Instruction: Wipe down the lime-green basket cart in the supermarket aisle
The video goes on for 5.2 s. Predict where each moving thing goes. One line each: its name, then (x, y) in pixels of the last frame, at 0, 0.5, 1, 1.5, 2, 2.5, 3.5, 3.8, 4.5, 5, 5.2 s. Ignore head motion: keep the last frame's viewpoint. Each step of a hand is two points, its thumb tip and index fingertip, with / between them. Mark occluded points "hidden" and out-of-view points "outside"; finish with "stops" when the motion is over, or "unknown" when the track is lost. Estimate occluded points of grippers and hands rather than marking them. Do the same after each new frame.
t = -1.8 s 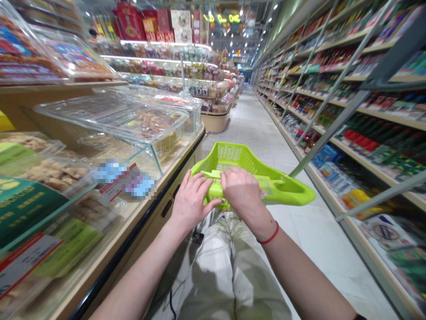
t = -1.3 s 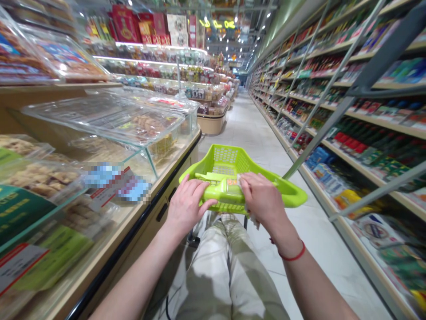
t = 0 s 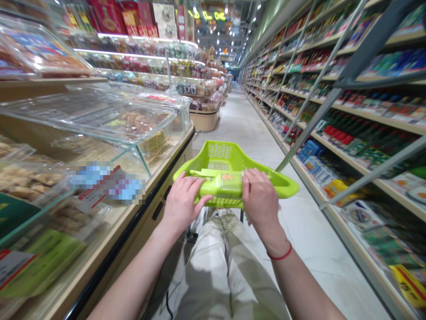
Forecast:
whitish wiping cloth: (248, 178) (225, 184) (231, 188) (250, 191) (259, 191) (230, 172) (254, 184) (263, 189) (274, 207) (288, 205) (278, 206)
left hand: (209, 195)/(206, 181) (208, 196)/(204, 181) (210, 197)/(204, 181) (210, 196)/(204, 181) (221, 197)/(211, 175) (221, 195)/(213, 177) (229, 196)/(226, 174) (230, 196)/(225, 175) (231, 197)/(229, 175) stops
right hand: (244, 178)/(241, 171) (226, 200)/(219, 186) (230, 201)/(222, 190) (249, 202)/(243, 189) (252, 182)/(245, 176) (221, 174)/(219, 174) (234, 186)/(230, 176) (262, 191)/(257, 183) (274, 191)/(267, 184) (287, 175)/(278, 182) (287, 183)/(275, 184)

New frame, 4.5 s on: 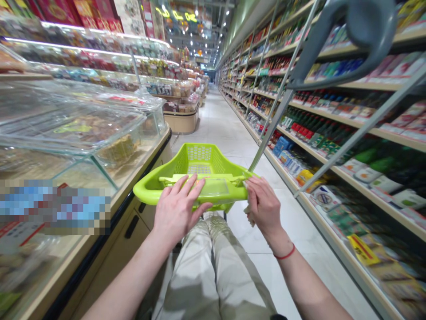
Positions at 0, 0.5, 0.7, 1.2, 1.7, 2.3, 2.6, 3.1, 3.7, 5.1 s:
whitish wiping cloth: (251, 206) (263, 202) (254, 204) (239, 207) (248, 208) (255, 208) (261, 206) (236, 210) (255, 207) hidden
right hand: (250, 190)/(243, 184) (260, 173)/(253, 180) (261, 181)/(251, 183) (237, 195)/(233, 185) (254, 186)/(247, 184) (255, 187)/(249, 184) (264, 184)/(257, 184) (240, 184)/(233, 178) (254, 188)/(249, 181) (208, 192)/(205, 184)

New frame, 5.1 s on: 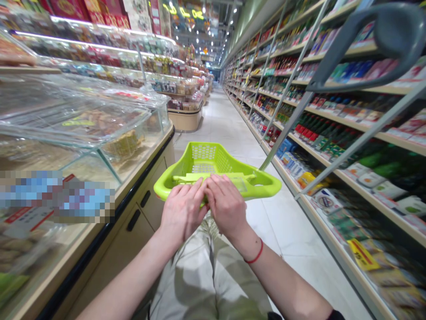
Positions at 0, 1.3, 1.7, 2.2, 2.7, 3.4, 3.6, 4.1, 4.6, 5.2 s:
whitish wiping cloth: hidden hidden hidden (240, 184) (214, 187) (250, 194) (229, 194) (247, 193) (258, 205) (213, 186)
left hand: (206, 201)/(208, 183) (208, 204)/(201, 182) (197, 204)/(199, 190) (207, 203)/(201, 182) (198, 202)/(201, 184) (207, 203)/(201, 182) (202, 201)/(200, 182) (205, 203)/(199, 182) stops
right hand: (210, 189)/(206, 181) (218, 175)/(217, 180) (198, 186)/(197, 176) (235, 201)/(230, 186) (205, 211)/(194, 198) (244, 212)/(228, 204) (220, 213)/(205, 204) (248, 210)/(232, 201) (244, 186)/(233, 179) (202, 177)/(198, 178)

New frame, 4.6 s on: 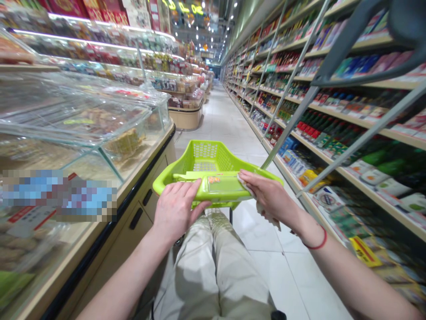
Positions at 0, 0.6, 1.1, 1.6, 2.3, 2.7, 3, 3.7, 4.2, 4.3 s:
lime-green basket cart: (212, 172) (212, 167) (212, 171) (211, 169) (213, 169) (213, 171) (213, 171) (215, 172) (221, 173) (220, 173)
whitish wiping cloth: (261, 203) (215, 183) (249, 195) (219, 182) (219, 185) (219, 186) (227, 190) (224, 194) (214, 195) (214, 195)
left hand: (207, 201)/(201, 181) (207, 201)/(201, 181) (208, 201)/(200, 180) (205, 201)/(199, 182) (198, 200)/(192, 188) (195, 199)/(194, 189) (194, 201)/(189, 187) (189, 204)/(186, 190) (190, 199)/(192, 190) (188, 199)/(191, 191)
right hand: (247, 184)/(235, 177) (204, 175)/(200, 176) (238, 170)/(233, 175) (204, 181)/(199, 181) (199, 178)/(198, 181) (201, 201)/(189, 195) (214, 202)/(200, 194) (212, 208)/(198, 201) (192, 198)/(184, 193) (193, 202)/(182, 194)

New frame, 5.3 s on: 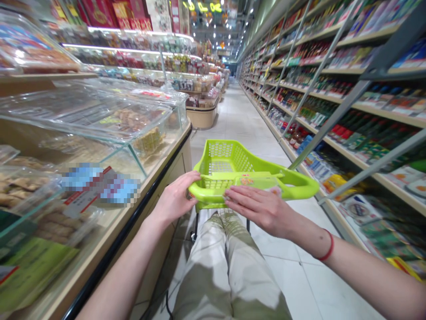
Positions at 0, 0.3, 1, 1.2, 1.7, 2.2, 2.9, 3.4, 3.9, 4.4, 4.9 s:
whitish wiping cloth: (256, 192) (238, 190) (265, 193) (244, 190) (254, 192) (247, 189) (279, 193) (238, 186) (258, 191) (232, 175) (253, 181)
left hand: (193, 194)/(202, 180) (198, 194)/(206, 181) (191, 194)/(199, 183) (197, 196)/(203, 185) (188, 193)/(192, 185) (208, 200)/(208, 181) (212, 199)/(208, 181) (210, 196)/(208, 184) (216, 198)/(211, 184) (220, 199)/(213, 185) (216, 197)/(213, 184)
right hand: (244, 209)/(226, 204) (224, 203)/(210, 198) (257, 205)/(238, 203) (232, 204)/(216, 201) (243, 211)/(224, 206) (232, 207)/(217, 200) (274, 210)/(256, 203) (220, 206)/(209, 199) (244, 209)/(230, 201) (221, 176)/(219, 181) (248, 190)/(241, 178)

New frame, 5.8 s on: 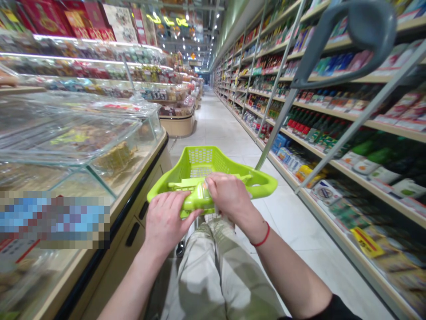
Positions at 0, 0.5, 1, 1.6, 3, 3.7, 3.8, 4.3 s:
whitish wiping cloth: (214, 189) (240, 207) (206, 192) (207, 193) (249, 208) (216, 214) (229, 211) (246, 206)
right hand: (209, 178)/(207, 185) (234, 175)/(232, 182) (201, 205)/(197, 193) (204, 208)/(199, 195) (242, 197)/(236, 185) (202, 182)/(201, 188) (214, 178)/(211, 187) (242, 182)/(235, 181)

